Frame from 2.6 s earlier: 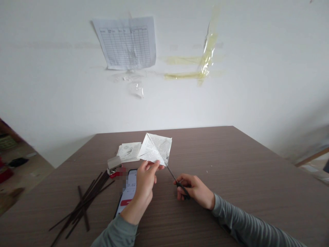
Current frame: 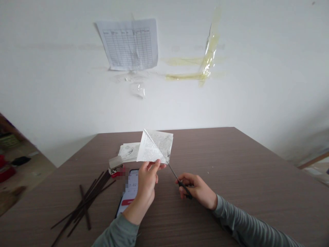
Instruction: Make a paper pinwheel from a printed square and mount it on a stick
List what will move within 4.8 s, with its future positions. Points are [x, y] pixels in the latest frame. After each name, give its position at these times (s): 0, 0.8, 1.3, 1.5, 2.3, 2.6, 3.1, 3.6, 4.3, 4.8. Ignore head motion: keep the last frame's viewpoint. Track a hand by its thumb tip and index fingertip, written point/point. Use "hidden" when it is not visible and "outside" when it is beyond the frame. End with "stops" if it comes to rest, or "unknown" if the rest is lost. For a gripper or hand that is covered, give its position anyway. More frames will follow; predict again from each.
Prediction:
printed paper square: [156, 147] [157, 148] [157, 148] [157, 148] [159, 148] [160, 148] [161, 148] [161, 148] [163, 149] [164, 149]
left hand: [162, 159]/[157, 163] [164, 160]/[158, 163] [164, 159]/[158, 162] [163, 159]/[158, 162] [168, 158]/[160, 163] [168, 159]/[160, 164] [168, 159]/[161, 164] [170, 159]/[162, 164] [170, 160]/[163, 165] [171, 160]/[164, 166]

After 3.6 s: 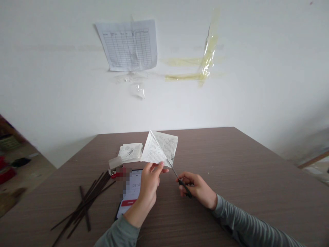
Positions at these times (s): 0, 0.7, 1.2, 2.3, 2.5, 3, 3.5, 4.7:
printed paper square: [160, 149] [162, 150] [163, 150] [164, 151] [164, 150] [164, 150] [165, 151] [167, 152]
left hand: [168, 160]/[161, 164] [169, 161]/[162, 166] [170, 160]/[163, 166] [171, 161]/[164, 166] [171, 162]/[165, 166] [170, 162]/[164, 167] [172, 162]/[165, 168] [174, 164]/[166, 169]

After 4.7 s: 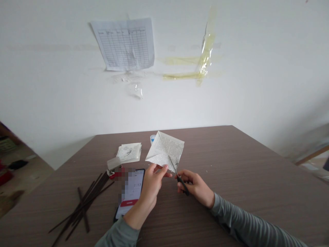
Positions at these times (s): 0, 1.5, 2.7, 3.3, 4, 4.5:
printed paper square: [165, 151] [166, 151] [166, 152] [165, 151] [168, 162] [171, 169]
black-handled scissors: [178, 177] [178, 177] [178, 177] [178, 178] [185, 172] [188, 171]
left hand: [172, 163]/[165, 168] [172, 163]/[165, 168] [172, 164]/[165, 168] [170, 163]/[163, 168] [173, 170]/[166, 169] [170, 170]/[160, 168]
right hand: [170, 185]/[174, 181] [171, 185]/[174, 181] [170, 185]/[175, 180] [173, 186]/[175, 182] [179, 178]/[181, 173] [184, 173]/[183, 169]

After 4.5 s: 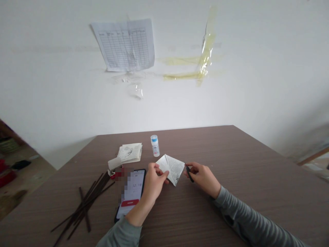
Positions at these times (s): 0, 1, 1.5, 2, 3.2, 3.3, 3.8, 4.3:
printed paper square: [171, 168] [169, 165] [169, 165] [170, 168] [172, 172] [172, 172] [172, 172] [176, 178]
black-handled scissors: [188, 171] [178, 172] [172, 168] [154, 168] [149, 160] stops
left hand: [171, 170]/[160, 168] [180, 177]/[175, 174] [169, 175]/[172, 170] [150, 166]/[153, 165] unknown
right hand: [184, 173]/[183, 169] [181, 177]/[175, 170] [180, 178]/[173, 172] [181, 179]/[174, 170] [183, 175]/[179, 175] [183, 175]/[179, 175] [180, 175]/[178, 177] [182, 181]/[173, 173]

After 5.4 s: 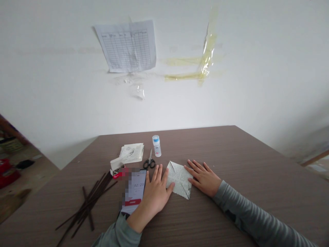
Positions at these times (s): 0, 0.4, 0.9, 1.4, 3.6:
glue bottle with blue tip: [157, 148] [157, 148] [157, 148] [157, 148] [183, 164]
clear plastic glue cap: [156, 139] [156, 139] [156, 139] [156, 139] [174, 161]
left hand: [173, 184]/[172, 170] [171, 181]/[170, 171] [157, 164]/[161, 158] [156, 141]/[159, 137] [173, 155]/[170, 162]
right hand: [189, 179]/[182, 167] [187, 182]/[182, 169] [191, 171]/[187, 169] stops

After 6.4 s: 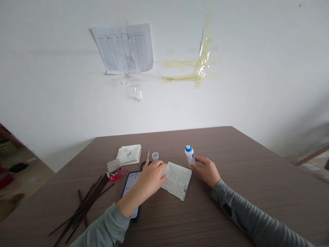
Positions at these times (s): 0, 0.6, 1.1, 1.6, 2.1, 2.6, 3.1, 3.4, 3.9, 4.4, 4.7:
printed paper square: [176, 180] [176, 178] [177, 177] [177, 177] [179, 178] [182, 181] stops
glue bottle with blue tip: [191, 156] [190, 157] [189, 157] [191, 157] [198, 158] [194, 160] [188, 165] [186, 165] stops
left hand: [165, 175]/[169, 170] [172, 188]/[176, 180] [166, 185]/[172, 177] [165, 185]/[171, 175] [168, 186]/[172, 178] [172, 190]/[176, 180] [169, 187]/[176, 178] [170, 187]/[175, 177] stops
right hand: [189, 164]/[189, 159] [188, 164]/[191, 160] [193, 163]/[183, 158] [198, 159]/[185, 155] [194, 159]/[192, 149] [186, 160]/[189, 165] [180, 168]/[185, 170] [178, 170]/[185, 172] stops

